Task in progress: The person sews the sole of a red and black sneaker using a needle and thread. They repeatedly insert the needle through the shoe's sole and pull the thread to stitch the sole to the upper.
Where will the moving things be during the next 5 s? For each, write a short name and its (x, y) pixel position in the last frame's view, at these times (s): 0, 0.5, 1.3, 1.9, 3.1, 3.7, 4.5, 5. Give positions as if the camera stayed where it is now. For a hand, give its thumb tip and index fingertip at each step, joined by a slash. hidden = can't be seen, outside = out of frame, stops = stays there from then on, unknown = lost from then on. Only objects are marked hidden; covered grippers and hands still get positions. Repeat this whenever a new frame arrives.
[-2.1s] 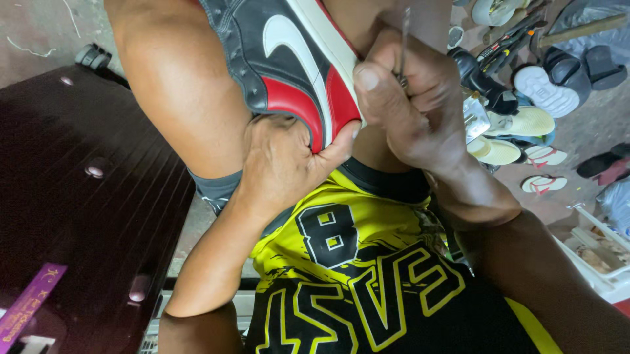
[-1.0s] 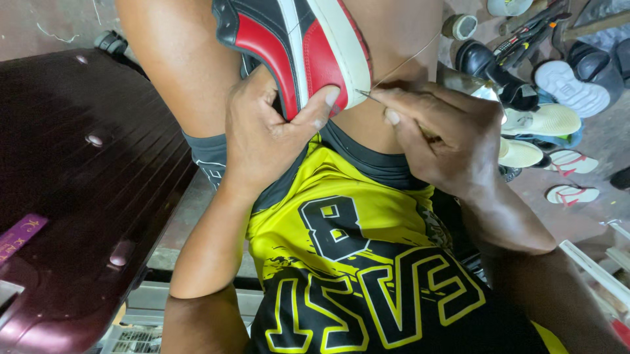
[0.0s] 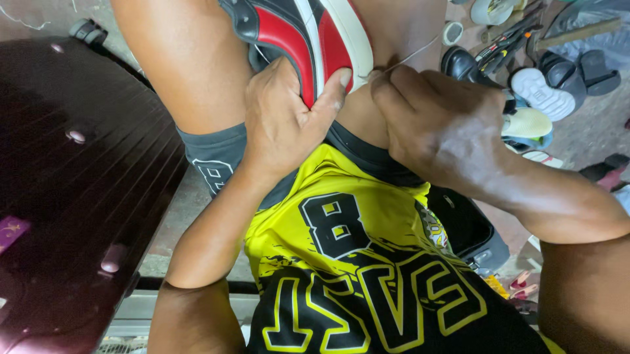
red and black sneaker: (305, 34) (322, 57) (328, 58) (333, 55) (343, 54) (349, 61) (365, 42) (372, 26)
stitching awl: (367, 78) (398, 83) (444, 91) (437, 90) (410, 91) (426, 92) (467, 102) (472, 102)
white sewing thread: (408, 57) (382, 73) (336, 101) hidden (447, 51) (437, 65) (424, 91) (427, 118)
left hand: (343, 79)/(321, 70) (293, 106)/(290, 99) (202, 36)/(149, 18) (338, 96)/(320, 93) (339, 90)/(342, 78) (341, 96)/(335, 88) (415, 141)/(421, 123) (424, 100)/(431, 89)
right hand: (394, 104)/(378, 79) (393, 86)/(398, 89) (425, 84)/(420, 84) (420, 90)/(424, 89) (422, 97)/(423, 87) (417, 100)/(465, 106) (468, 103)/(495, 103) (437, 114)/(439, 107)

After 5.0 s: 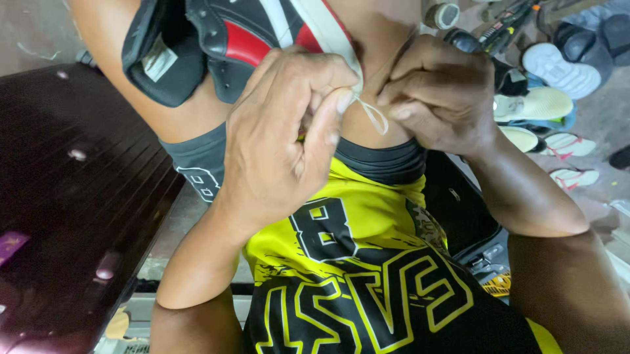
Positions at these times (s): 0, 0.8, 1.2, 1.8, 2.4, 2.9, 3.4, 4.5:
red and black sneaker: (268, 31) (267, 38) (268, 46) (273, 56) (269, 54) (255, 50) (258, 44) (269, 56)
stitching awl: (427, 92) (435, 92) (416, 109) (433, 97) (445, 100) hidden hidden (368, 107)
white sewing thread: (372, 114) (371, 100) (367, 103) (397, 123) (386, 119) (368, 89) (369, 83) (213, 117)
left hand: (341, 99)/(341, 87) (312, 129)/(343, 96) (312, 132)/(341, 100) (359, 132)/(373, 113) (353, 137)/(376, 62) (367, 145)/(335, 45) (368, 135)/(338, 36) (167, 115)/(139, 170)
right hand: (380, 109)/(389, 101) (390, 112)/(407, 108) (373, 116)/(389, 111) (418, 124)/(409, 130) (402, 126)/(414, 121) unknown

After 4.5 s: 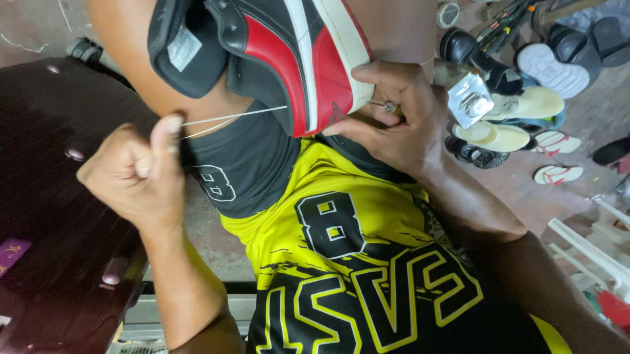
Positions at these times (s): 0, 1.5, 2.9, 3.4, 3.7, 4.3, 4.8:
red and black sneaker: (290, 54) (301, 61) (265, 44) (278, 59) stops
stitching awl: (388, 106) (428, 109) (374, 62) (400, 92) (366, 109) (364, 107) (348, 93)
white sewing thread: (236, 116) hidden hidden (387, 74) stops
left hand: (186, 114)/(157, 169) (287, 99)/(268, 110) (298, 98)/(289, 87) (313, 119)/(291, 108) (317, 112)/(292, 111) (324, 114)/(296, 108) (328, 96)/(303, 107)
right hand: (335, 127)/(365, 77) (363, 139)/(394, 58) (336, 45)/(365, 70) (422, 94)/(408, 81) (391, 115)/(376, 99) (398, 122)/(369, 95) (376, 124)/(357, 90)

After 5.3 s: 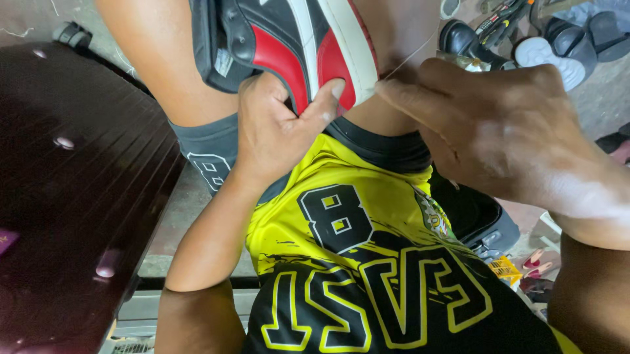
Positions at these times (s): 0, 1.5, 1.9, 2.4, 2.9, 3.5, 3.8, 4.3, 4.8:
red and black sneaker: (300, 41) (292, 37) (316, 47) (309, 44) (310, 49) (304, 43) (301, 49) (315, 41) (325, 43)
stitching awl: hidden hidden (423, 81) (424, 75) (441, 74) (423, 105) (421, 96) (419, 84) (416, 74)
white sewing thread: (406, 62) (406, 62) (290, 120) (299, 120) (308, 121) hidden hidden hidden (411, 68)
left hand: (340, 86)/(325, 97) (342, 69)/(322, 82) (246, 133)/(261, 127) (319, 111)/(314, 79) (277, 120)/(282, 121) (307, 78)/(298, 87) (305, 85)/(295, 91) (310, 86)/(297, 91) (315, 93)/(299, 107)
right hand: (426, 113)/(390, 81) (383, 98)/(371, 79) (399, 75)/(401, 79) (394, 71)/(404, 76) (410, 74)/(416, 74) (377, 83)/(383, 84) (388, 90)/(390, 90) (391, 85)/(420, 82) (400, 90)/(453, 75)

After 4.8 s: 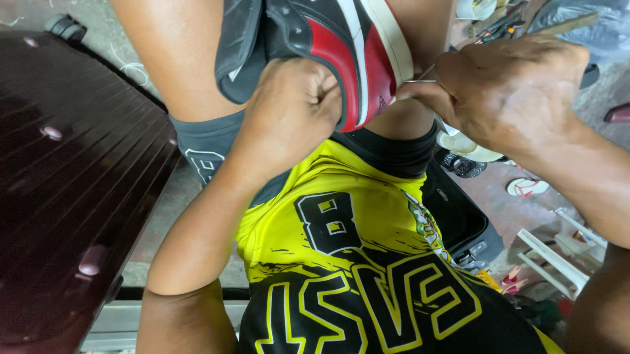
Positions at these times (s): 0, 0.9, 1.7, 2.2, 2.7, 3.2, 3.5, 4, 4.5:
red and black sneaker: (340, 47) (327, 49) (329, 21) (332, 18) (341, 16) (339, 14) (331, 18) (342, 23) (342, 21)
stitching awl: (425, 82) (444, 67) hidden hidden hidden (468, 82) (487, 79) (493, 68) (493, 72)
white sewing thread: (421, 76) (419, 75) (413, 76) (413, 79) (404, 82) (399, 83) (414, 91) (425, 93) (429, 93)
left hand: (327, 95)/(311, 108) (305, 91)/(308, 70) (398, 92)/(411, 66) (415, 78)/(410, 57) (400, 88)/(406, 70) (384, 87)/(403, 67) (384, 83)/(395, 62) (424, 108)/(426, 73) (427, 86)/(423, 73)
right hand: (408, 97)/(460, 84) (456, 73)/(480, 68) (434, 83)/(460, 87) (427, 83)/(459, 83) (444, 77)/(462, 74) (418, 81)/(429, 81) (443, 85)/(448, 90) (461, 82)/(457, 86) (462, 84)/(457, 87)

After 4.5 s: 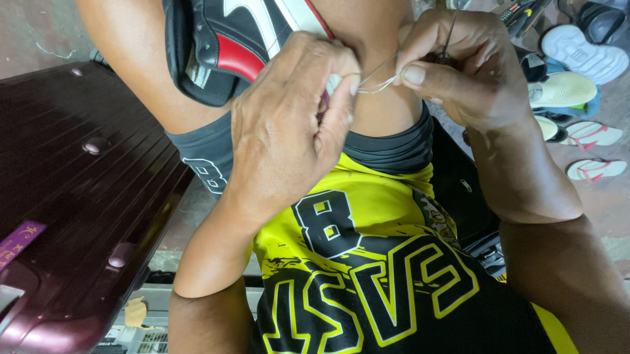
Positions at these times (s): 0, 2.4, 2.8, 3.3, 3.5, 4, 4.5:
red and black sneaker: (258, 31) (241, 38) (252, 44) (264, 56) (260, 53) (261, 64) (270, 54)
stitching awl: (444, 55) hidden hidden (369, 92) (364, 97) (362, 96) (376, 91)
white sewing thread: (377, 86) (354, 84) (367, 119) (360, 85) (233, 110) (219, 122) (348, 82)
left hand: (358, 81)/(347, 70) (358, 126)/(307, 19) (264, 121)/(263, 94) (270, 95)/(243, 115) (199, 114)/(181, 160) (174, 149)/(176, 140) (278, 96)/(257, 106)
right hand: (411, 72)/(411, 75) (479, 14)/outside (399, 99)/(388, 62) (317, 125)/(332, 64) (314, 120)/(327, 68) (315, 124)/(332, 69) (340, 131)/(352, 37)

